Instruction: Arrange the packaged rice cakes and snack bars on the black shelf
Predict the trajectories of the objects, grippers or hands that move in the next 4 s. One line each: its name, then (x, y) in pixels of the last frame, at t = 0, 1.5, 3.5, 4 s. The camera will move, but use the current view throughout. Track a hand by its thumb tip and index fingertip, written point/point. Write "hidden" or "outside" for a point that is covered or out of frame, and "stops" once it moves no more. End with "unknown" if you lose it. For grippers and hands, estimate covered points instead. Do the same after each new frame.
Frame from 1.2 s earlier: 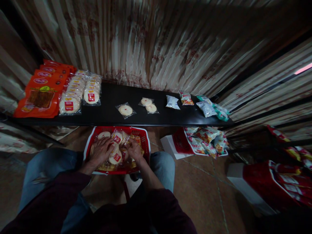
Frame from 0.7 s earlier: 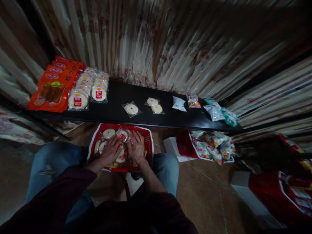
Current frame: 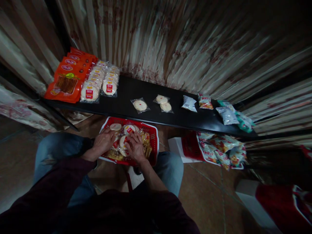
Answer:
left hand: (114, 136)/(116, 134) (119, 132)/(120, 130) (122, 134)/(123, 130) (122, 129)/(126, 122)
right hand: (127, 143)/(127, 137) (135, 137)/(136, 137) (132, 138)/(130, 135) (134, 132)/(131, 128)

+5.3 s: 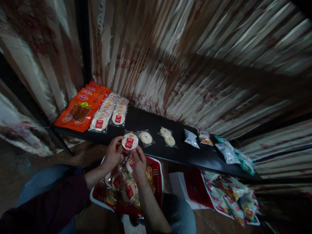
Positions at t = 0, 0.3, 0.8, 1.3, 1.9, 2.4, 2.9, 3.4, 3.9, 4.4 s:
round rice cake packet with red label: (130, 142) (130, 138) (121, 132) (120, 130) (119, 131) (120, 127) (119, 122) (119, 121) stops
left hand: (122, 147)/(124, 139) (126, 142)/(126, 138) (115, 132)/(123, 132) (118, 132)/(121, 133) (121, 137)/(118, 129) (118, 136)/(118, 127) (119, 134)/(120, 125) stops
right hand: (134, 149)/(133, 143) (131, 146)/(132, 138) (122, 148)/(122, 139) (124, 139)/(123, 133) (123, 134)/(122, 132) (125, 130)/(123, 129) (126, 127)/(124, 125) (125, 126)/(124, 124) (124, 125)/(125, 121) (123, 125)/(126, 120)

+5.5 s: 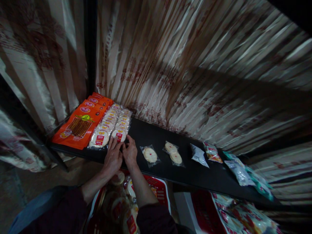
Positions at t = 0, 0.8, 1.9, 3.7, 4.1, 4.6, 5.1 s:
round rice cake packet with red label: hidden hidden hidden (137, 191) (135, 199) (132, 196) (128, 208)
left hand: (118, 152)/(123, 143) (118, 154)/(124, 144) (126, 200)/(133, 199) (132, 185)/(133, 175) (129, 190)/(128, 191) (128, 192)/(126, 190) (131, 189)/(131, 183)
right hand: (125, 144)/(126, 136) (126, 145)/(126, 137) (134, 202)/(129, 192) (145, 200)/(142, 193) (143, 201)/(139, 195) (145, 200)/(145, 190) (136, 205)/(135, 199)

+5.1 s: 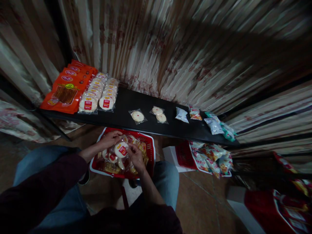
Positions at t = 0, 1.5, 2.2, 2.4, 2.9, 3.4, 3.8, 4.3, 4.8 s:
round rice cake packet with red label: (121, 150) (127, 132) (120, 128) (117, 126) (119, 125) (120, 121) (117, 118) (110, 113) (108, 110)
left hand: (122, 138)/(123, 136) (121, 131)/(123, 131) (117, 128)/(117, 129) (112, 124)/(114, 125) (117, 125)/(116, 126) (116, 123)/(117, 122) (109, 121)/(111, 118) (103, 118)/(105, 113) (102, 115)/(104, 109)
right hand: (127, 148)/(127, 145) (129, 137)/(130, 132) (121, 140)/(120, 133) (124, 138)/(122, 132) (116, 137)/(122, 129) (122, 128)/(121, 125) (119, 123)/(123, 118) (115, 118)/(117, 114) (112, 116)/(114, 111)

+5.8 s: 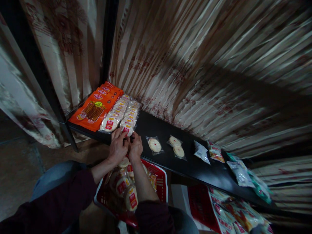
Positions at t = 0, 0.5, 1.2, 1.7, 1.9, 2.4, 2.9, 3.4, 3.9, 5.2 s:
left hand: (125, 140)/(129, 133) (120, 136)/(118, 126) (123, 139)/(120, 127) (123, 138)/(120, 126) (124, 140)/(125, 127) (126, 143)/(128, 130) (127, 142)/(129, 130) (128, 142)/(130, 130) (129, 143)/(130, 130) (138, 152)/(143, 145)
right hand: (129, 137)/(132, 132) (128, 136)/(135, 129) (128, 134)/(136, 127) (129, 133)/(136, 127) (137, 130)/(138, 126) (138, 127)/(135, 124) (139, 127)/(136, 124) (140, 125)/(138, 122) (140, 123)/(139, 120) (155, 142)/(155, 136)

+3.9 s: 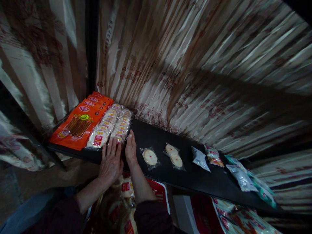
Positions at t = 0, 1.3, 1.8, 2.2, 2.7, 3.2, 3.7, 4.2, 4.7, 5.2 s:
round rice cake in clear wrapper: (150, 157) (147, 155) (148, 156) (148, 155) (148, 154) (147, 154) (144, 154) (143, 152) (140, 150) (136, 151)
left hand: (119, 159)/(120, 143) (130, 169)/(136, 161) (131, 169)/(138, 161) (130, 169)/(138, 163) (130, 169)/(138, 164) (134, 171)/(142, 165) (138, 172)/(143, 161) (136, 169)/(143, 158) (141, 161)/(138, 148) (134, 153)/(137, 152)
right hand: (131, 134)/(130, 130) (149, 155)/(148, 148) (152, 157)/(149, 150) (151, 157)/(148, 151) (153, 162)/(149, 155) (152, 158)/(153, 152) (148, 158)/(148, 153) (148, 156)/(152, 148) (148, 158)/(148, 147) (147, 160)/(146, 151)

